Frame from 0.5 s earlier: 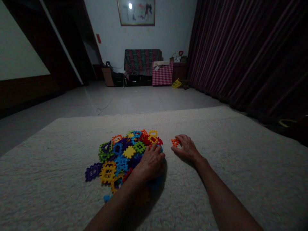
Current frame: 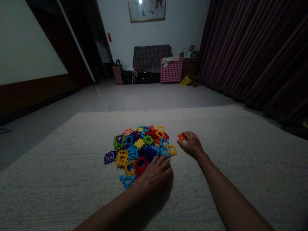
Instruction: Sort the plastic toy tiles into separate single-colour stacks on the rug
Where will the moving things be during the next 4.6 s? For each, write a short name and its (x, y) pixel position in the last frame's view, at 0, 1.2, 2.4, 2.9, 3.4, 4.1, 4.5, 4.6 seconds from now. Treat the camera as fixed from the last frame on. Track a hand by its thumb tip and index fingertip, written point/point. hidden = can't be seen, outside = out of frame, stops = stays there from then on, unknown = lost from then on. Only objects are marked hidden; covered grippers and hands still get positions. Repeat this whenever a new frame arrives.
orange triangular tile: (181, 137) (191, 132) (179, 150) stops
orange square frame tile: (128, 132) (128, 132) (128, 132) (130, 131) (131, 131) (142, 132) (154, 137) (156, 136)
left hand: (169, 177)/(171, 174) (178, 167)/(183, 168) (181, 171)/(180, 158) (138, 127)/(141, 123) (136, 134)/(135, 133) (143, 125)/(141, 122) (155, 130)/(154, 128) (155, 130)/(155, 128)
right hand: (179, 140)/(181, 135) (188, 135)/(190, 130) (152, 133)/(149, 136) (174, 132)/(172, 132) (174, 131)/(171, 133) (170, 133)/(169, 134) (158, 140)/(156, 136) unknown

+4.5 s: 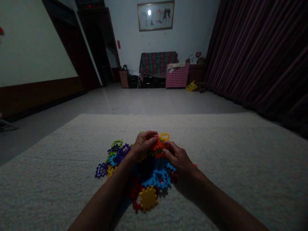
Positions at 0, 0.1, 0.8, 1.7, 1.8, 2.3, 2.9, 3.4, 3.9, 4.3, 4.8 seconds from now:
orange square frame tile: (158, 146) (161, 146) (164, 150) (191, 146) (194, 146) (191, 145) (193, 146) (191, 146) (194, 146) stops
left hand: (160, 138)/(158, 135) (159, 138)/(159, 136) (161, 141)/(163, 140) (165, 149)/(167, 154) (169, 158)/(169, 165) (182, 185)/(188, 184) (188, 186)/(192, 180) (194, 183)/(193, 179) (190, 181)/(185, 174) (185, 166)/(185, 162) (187, 171)/(190, 169)

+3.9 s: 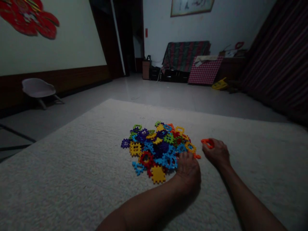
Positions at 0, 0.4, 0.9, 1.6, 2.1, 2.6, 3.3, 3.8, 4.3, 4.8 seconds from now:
orange square frame tile: (207, 143) (207, 143) (208, 143) (207, 142) (209, 144) (230, 143) (236, 145) (237, 146) (233, 145) (239, 148)
left hand: (197, 170)/(194, 164) (195, 158)/(195, 155) (195, 163)/(199, 162) (191, 157)/(194, 157) (194, 159)/(195, 158) (192, 158)/(194, 157) (192, 156)/(195, 157) (191, 157)/(195, 157) (191, 157)/(195, 157) (187, 154)/(191, 148)
right hand: (203, 144)/(206, 141) (204, 143)/(206, 141) (204, 143)/(210, 138) (204, 144)/(207, 141) (204, 145)/(208, 141) (227, 143)/(236, 140) (233, 146)/(239, 144) (233, 147)/(237, 146) (229, 144)/(228, 138) (181, 126)/(177, 124)

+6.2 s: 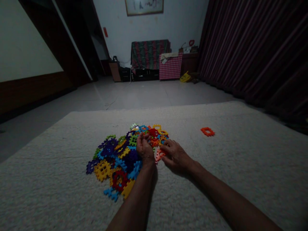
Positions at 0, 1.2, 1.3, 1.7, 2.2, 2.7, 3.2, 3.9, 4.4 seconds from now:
orange tile with round hole: hidden (156, 137) (160, 137) (182, 148) (185, 147) (185, 148) stops
left hand: (144, 138)/(142, 132) (142, 136)/(140, 129) (146, 137)/(146, 130) (156, 141)/(160, 134) (167, 146)/(172, 141) (149, 138)/(147, 132) (148, 142)/(145, 141) (148, 132)/(149, 130) (151, 133)/(154, 131)
right hand: (164, 156)/(161, 153) (158, 141)/(155, 139) (163, 139)/(158, 136) (186, 144)/(182, 140) (184, 150)/(183, 143) stops

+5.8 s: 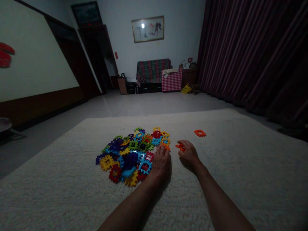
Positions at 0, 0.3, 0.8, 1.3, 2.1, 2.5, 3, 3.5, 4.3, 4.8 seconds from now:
small orange toothed tile: (165, 148) (165, 148) (168, 149) (170, 150) (171, 148) (170, 147) (171, 148) (171, 148) (171, 148) hidden
orange square toothed tile: (148, 139) (148, 139) (148, 139) (148, 139) (148, 139) (148, 139) (148, 139) (148, 138) (148, 130) (181, 149)
left hand: (167, 157)/(170, 153) (166, 159)/(167, 151) (167, 159)/(169, 155) (167, 158)/(170, 156) (169, 157)/(172, 151) (169, 158)/(172, 151) (148, 146)/(149, 141) (144, 137)/(146, 139) (147, 133)/(149, 130) (173, 143)/(171, 135)
right hand: (181, 151)/(177, 143) (181, 151)/(177, 143) (180, 150)/(177, 143) (180, 149)/(177, 143) (179, 148)/(176, 142) (179, 149)/(176, 144) (180, 149)/(176, 144) (180, 149)/(176, 144) (180, 149)/(176, 143) (188, 146)/(189, 140)

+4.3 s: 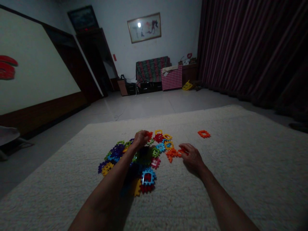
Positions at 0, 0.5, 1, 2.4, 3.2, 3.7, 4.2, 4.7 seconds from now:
orange square toothed tile: (149, 135) (184, 156) stops
orange plastic tile: hidden hidden hidden hidden hidden hidden (122, 156) (141, 151)
left hand: (148, 138)/(150, 134) (175, 147)/(173, 139) (141, 152)/(143, 146) (146, 154)/(148, 150) (128, 151)/(131, 149) (120, 157)/(121, 152) (122, 155)/(121, 148) (138, 151)/(142, 149)
right hand: (183, 152)/(179, 147) (192, 149)/(192, 143) (172, 164)/(167, 157) (173, 161)/(172, 161) stops

